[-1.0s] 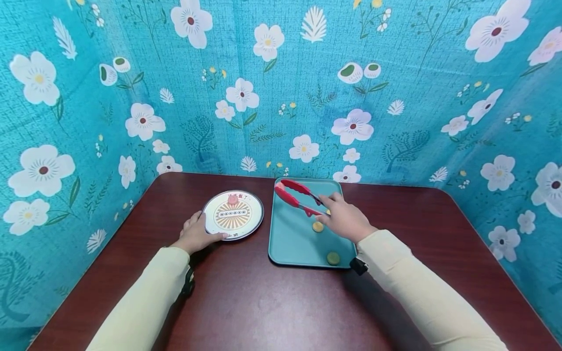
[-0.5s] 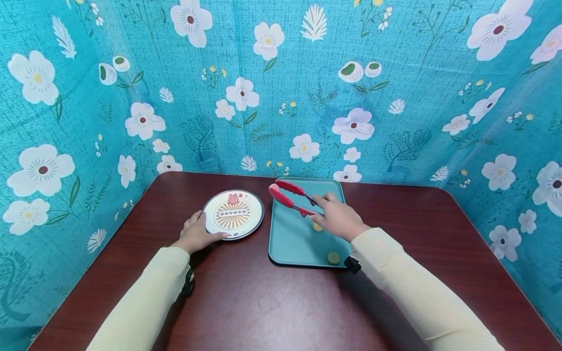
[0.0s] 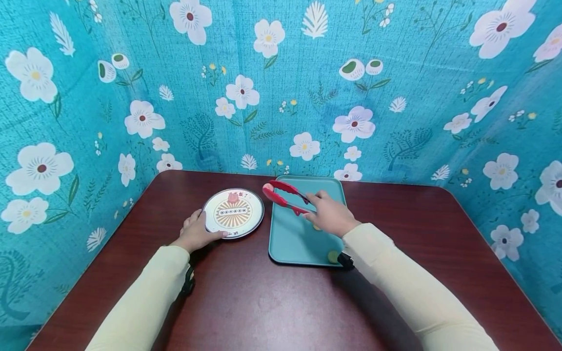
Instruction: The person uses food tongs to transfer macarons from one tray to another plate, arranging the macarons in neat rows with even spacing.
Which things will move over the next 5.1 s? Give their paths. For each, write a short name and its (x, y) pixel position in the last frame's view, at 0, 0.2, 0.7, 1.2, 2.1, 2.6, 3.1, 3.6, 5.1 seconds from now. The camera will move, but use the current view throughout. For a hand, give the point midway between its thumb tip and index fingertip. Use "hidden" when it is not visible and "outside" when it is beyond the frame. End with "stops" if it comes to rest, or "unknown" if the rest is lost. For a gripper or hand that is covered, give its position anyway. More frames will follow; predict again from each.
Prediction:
red food tongs: (291, 197) (289, 197) (280, 198) (275, 199) (271, 202) (268, 203) stops
pink macaron: (268, 187) (267, 187) (260, 189) (255, 193) (250, 197) (249, 198) stops
right hand: (309, 207) (306, 206) (299, 206) (294, 208) (288, 209) stops

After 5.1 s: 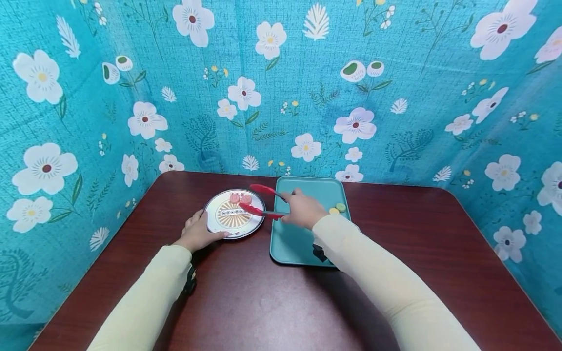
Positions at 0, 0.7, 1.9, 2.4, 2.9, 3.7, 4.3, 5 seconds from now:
red food tongs: (266, 203) (275, 201) (293, 204) (300, 206) (310, 211) (324, 226) (335, 230) (343, 233)
right hand: (285, 208) (294, 209) (314, 214) (323, 218) (333, 223) (349, 235) (359, 241) (367, 244)

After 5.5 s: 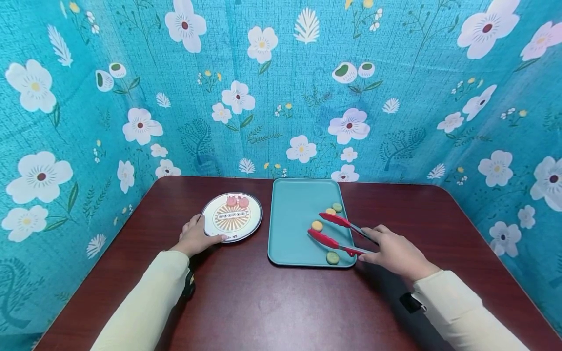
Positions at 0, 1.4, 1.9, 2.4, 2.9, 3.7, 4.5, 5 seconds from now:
red food tongs: (343, 236) (345, 238) (345, 239) (343, 238) (343, 237) (340, 228) (327, 217) (320, 213)
yellow macaron: (317, 225) (316, 225) (317, 225) (316, 223) (315, 223) (311, 214) (298, 203) (290, 198)
right hand: (366, 246) (368, 248) (369, 249) (367, 249) (366, 247) (364, 239) (351, 228) (344, 222)

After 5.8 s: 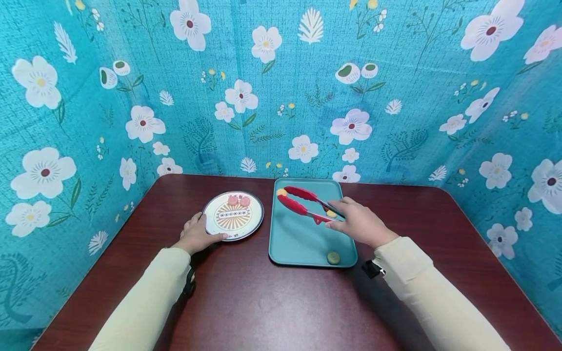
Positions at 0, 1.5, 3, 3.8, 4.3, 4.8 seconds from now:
red food tongs: (310, 207) (284, 201) (259, 209) (253, 213) stops
yellow macaron: (282, 193) (257, 190) (238, 201) (233, 206) stops
right hand: (333, 215) (306, 209) (279, 215) (272, 218) stops

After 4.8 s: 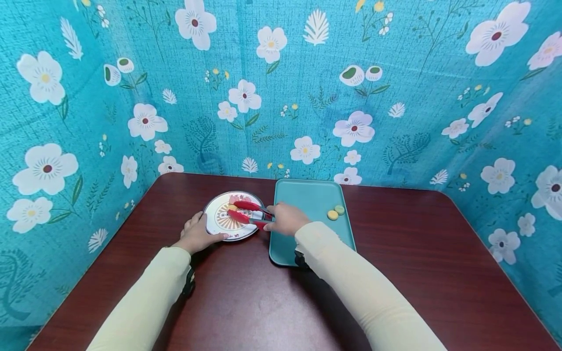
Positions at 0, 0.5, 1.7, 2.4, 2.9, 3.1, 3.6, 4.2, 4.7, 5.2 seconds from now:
red food tongs: (251, 214) (251, 214) (252, 215) (261, 212) (267, 211) (271, 210) (287, 206) (304, 207) (318, 209) (330, 213)
right hand: (270, 219) (269, 220) (272, 220) (281, 218) (289, 217) (293, 217) (311, 216) (328, 218) (343, 221) (355, 225)

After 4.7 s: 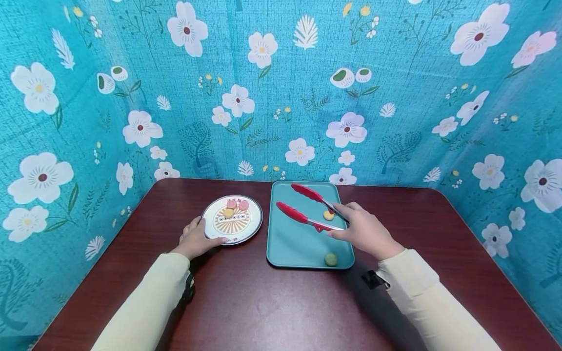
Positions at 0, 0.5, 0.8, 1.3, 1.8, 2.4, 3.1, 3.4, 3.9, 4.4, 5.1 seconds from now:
red food tongs: (312, 210) (324, 213) (330, 216) (339, 222) (346, 224) stops
right hand: (337, 220) (349, 224) (354, 227) (363, 232) (368, 235) stops

